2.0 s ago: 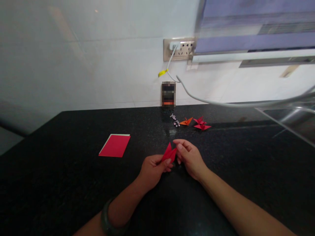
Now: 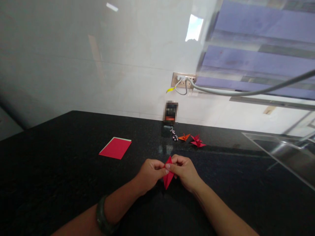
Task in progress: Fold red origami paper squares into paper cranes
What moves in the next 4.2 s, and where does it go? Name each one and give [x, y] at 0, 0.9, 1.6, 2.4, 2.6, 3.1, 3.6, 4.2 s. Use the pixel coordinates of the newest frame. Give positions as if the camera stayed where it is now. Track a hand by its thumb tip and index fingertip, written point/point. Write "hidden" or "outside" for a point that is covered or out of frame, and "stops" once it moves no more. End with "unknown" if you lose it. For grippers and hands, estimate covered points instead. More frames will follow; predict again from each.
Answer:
partly folded red origami paper: [168, 173] [165, 166] [161, 160] [164, 163] [165, 162] [164, 162] [167, 161] [164, 158]
left hand: [171, 169]/[169, 175] [168, 163]/[166, 168] [162, 155]/[160, 164] [165, 157]/[163, 164] [164, 158]/[164, 162] [168, 162]/[166, 163] [167, 161]/[166, 164] [165, 158]/[164, 164]
right hand: [166, 166]/[170, 168] [164, 168]/[167, 172] [163, 168]/[167, 177] [167, 162]/[168, 166] [168, 161]/[168, 165] [168, 161]/[168, 166] [169, 160]/[172, 166] [166, 163]/[168, 166]

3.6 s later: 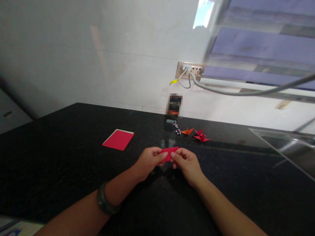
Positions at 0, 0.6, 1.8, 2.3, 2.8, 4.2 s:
left hand: [169, 154]/[167, 157] [167, 150]/[166, 157] [168, 152]/[165, 159] [167, 152]/[166, 159] [167, 158]/[167, 163] [170, 155]/[168, 159]

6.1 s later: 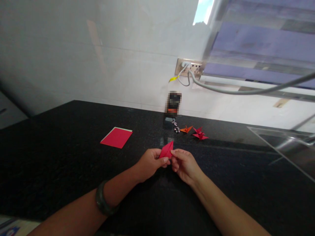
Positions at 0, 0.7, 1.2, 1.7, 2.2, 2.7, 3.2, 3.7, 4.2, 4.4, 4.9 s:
left hand: [172, 160]/[171, 161] [168, 154]/[164, 159] [162, 144]/[163, 150] [166, 151]/[165, 156] [163, 149]/[164, 153] [163, 150]/[164, 155] [166, 154]/[166, 157] [165, 153]/[165, 158] [168, 152]/[168, 156] [169, 153]/[169, 156] [169, 154]/[167, 159]
right hand: [171, 150]/[174, 157] [171, 150]/[172, 150] [166, 155]/[169, 158] [167, 154]/[169, 156] [167, 155]/[162, 152] [167, 155]/[166, 157] [169, 155]/[171, 159] [168, 152]/[169, 158] stops

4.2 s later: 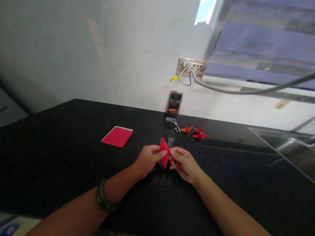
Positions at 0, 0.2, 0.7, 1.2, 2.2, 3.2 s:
right hand: [170, 151]/[170, 154] [171, 151]/[170, 154] [168, 152]/[169, 156] [169, 150]/[170, 156] [165, 157]/[168, 162] [172, 153]/[171, 156]

